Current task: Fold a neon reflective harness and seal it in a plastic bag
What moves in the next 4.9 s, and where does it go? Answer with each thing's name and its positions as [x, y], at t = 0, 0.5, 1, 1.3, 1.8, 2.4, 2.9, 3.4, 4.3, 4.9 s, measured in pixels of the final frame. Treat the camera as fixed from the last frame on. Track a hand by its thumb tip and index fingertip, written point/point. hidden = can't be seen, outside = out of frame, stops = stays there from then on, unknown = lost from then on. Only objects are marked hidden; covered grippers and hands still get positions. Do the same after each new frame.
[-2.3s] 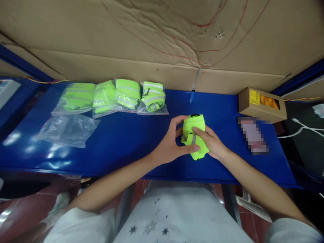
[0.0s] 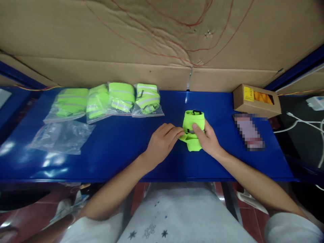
neon yellow reflective harness: [193, 131] [194, 129] [193, 134] [189, 134] [188, 136] [193, 138] [196, 139] [196, 135] [196, 163] [196, 163]
clear plastic zip bag: [61, 137] [61, 137] [61, 137] [61, 137] [61, 137] [61, 137] [61, 137] [102, 167] [154, 170] [153, 162]
left hand: [183, 134]/[185, 133] [184, 133]/[186, 130] [188, 133]/[183, 122] [187, 130]/[185, 128] [181, 128]/[179, 133] [188, 139]/[191, 130] [50, 132]/[35, 126] [84, 154]/[90, 152] [176, 155]/[176, 155] [167, 176]/[182, 164]
right hand: [193, 124]/[189, 121] [192, 128]/[191, 115] [194, 124]/[189, 121] [195, 121]/[186, 126] [184, 132]/[183, 125] [186, 136]/[186, 132] [189, 138]/[190, 133] [190, 131]/[191, 129] [184, 167]/[182, 164] [183, 166]/[175, 150]

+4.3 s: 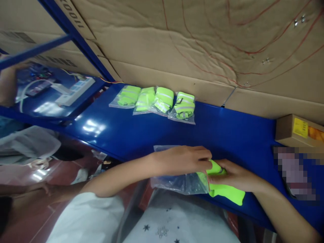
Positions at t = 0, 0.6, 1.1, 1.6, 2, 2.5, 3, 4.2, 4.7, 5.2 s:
neon yellow reflective harness: [222, 182] [221, 183] [218, 187] [220, 184] [224, 157] [219, 157] [221, 155] [216, 150] [219, 152] [222, 156]
clear plastic zip bag: [180, 172] [181, 165] [183, 174] [192, 152] [228, 125] [214, 126] [216, 123] [210, 127] [216, 133] [220, 134]
left hand: [205, 166]/[204, 167] [192, 183]/[210, 178] [206, 203]/[210, 170] [223, 210]/[228, 180] [221, 178]/[218, 150] [213, 171]/[209, 155] [220, 183]/[211, 154] [217, 176]/[206, 150] [219, 183]/[213, 157] [219, 188]/[215, 158]
right hand: [209, 182]/[204, 178] [208, 180]/[200, 161] [205, 187]/[200, 169] [207, 174]/[204, 170] [224, 144]/[219, 152] [222, 144]/[214, 145] [234, 142]/[228, 137] [227, 153]/[223, 145] [228, 147]/[231, 148] [232, 145]/[237, 149]

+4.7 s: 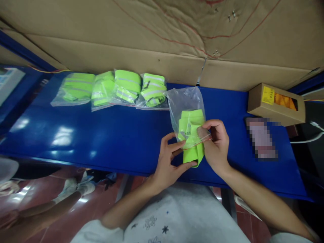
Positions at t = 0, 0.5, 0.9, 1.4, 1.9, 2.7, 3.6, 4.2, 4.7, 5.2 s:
neon yellow reflective harness: [192, 137] [195, 140] [195, 141] [189, 138] [186, 136] [182, 129] [185, 131] [172, 152] [179, 151] [181, 160]
clear plastic zip bag: [188, 117] [192, 117] [193, 118] [191, 119] [183, 118] [177, 125] [181, 131] [174, 151] [177, 151] [179, 160]
left hand: [195, 167]/[185, 143] [196, 172]/[187, 144] [199, 174]/[187, 144] [195, 162]/[180, 141] [192, 164]/[175, 139] [184, 153]/[178, 138] [190, 142]/[199, 120] [194, 147]/[196, 131] [187, 121]/[182, 121] [184, 127]/[180, 126]
right hand: [200, 129]/[203, 130] [204, 126]/[208, 130] [202, 130]/[206, 132] [192, 136]/[195, 137] [193, 142]/[192, 131] [187, 147]/[193, 134] [194, 138]/[199, 129] [192, 142]/[194, 139] [200, 132]/[194, 130] [197, 135]/[192, 136]

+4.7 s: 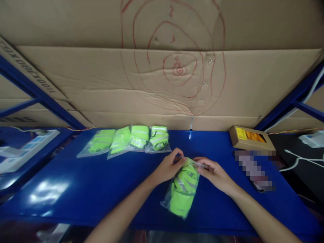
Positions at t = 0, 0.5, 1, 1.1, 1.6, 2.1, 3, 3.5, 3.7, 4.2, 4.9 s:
neon yellow reflective harness: [184, 188] [187, 197] [192, 204] [192, 201] [193, 202] [190, 187] [187, 179] [187, 185] [185, 186] [185, 190] [184, 195]
clear plastic zip bag: [183, 188] [186, 197] [191, 206] [191, 202] [193, 202] [189, 187] [186, 179] [186, 184] [185, 186] [184, 189] [183, 194]
left hand: [187, 159]/[183, 160] [186, 164]/[183, 164] [184, 172]/[183, 170] [185, 171]/[184, 169] [186, 162]/[183, 167] [184, 161]/[180, 165] [180, 156]/[176, 159] [187, 161]/[186, 160] [186, 162]/[185, 162] [192, 169]/[189, 167] [193, 172]/[189, 172]
right hand: [198, 167]/[194, 167] [196, 170]/[193, 172] [196, 171]/[197, 175] [195, 170]/[197, 174] [195, 165]/[196, 166] [198, 163]/[199, 163] [202, 158]/[203, 165] [198, 165]/[201, 170] [198, 166]/[201, 171] [195, 169]/[197, 174] [192, 174]/[197, 180]

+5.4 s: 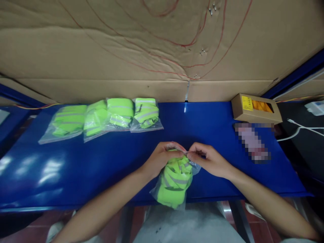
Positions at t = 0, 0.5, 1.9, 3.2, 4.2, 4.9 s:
neon yellow reflective harness: [176, 180] [180, 178] [179, 180] [182, 183] stops
clear plastic zip bag: [175, 178] [179, 177] [179, 177] [182, 181] [184, 182] [184, 183]
left hand: [186, 155]/[185, 153] [186, 148]/[183, 149] [185, 154]/[181, 155] [186, 153]/[183, 155] [180, 152]/[181, 152] [178, 152]/[176, 153]

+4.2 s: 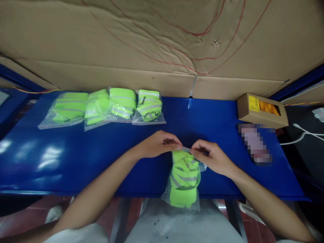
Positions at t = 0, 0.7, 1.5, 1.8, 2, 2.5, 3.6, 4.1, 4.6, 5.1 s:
neon yellow reflective harness: [184, 179] [184, 179] [184, 179] [185, 177] [185, 177] [186, 179] [187, 183] stops
clear plastic zip bag: [184, 178] [184, 179] [184, 178] [184, 177] [184, 177] [185, 179] [186, 183] stops
left hand: [182, 148]/[182, 148] [180, 148]/[177, 148] [178, 146]/[176, 147] [178, 145]/[176, 146] [179, 144]/[177, 146] [182, 148]/[180, 147] [187, 151]/[184, 152] [187, 153]/[185, 152] stops

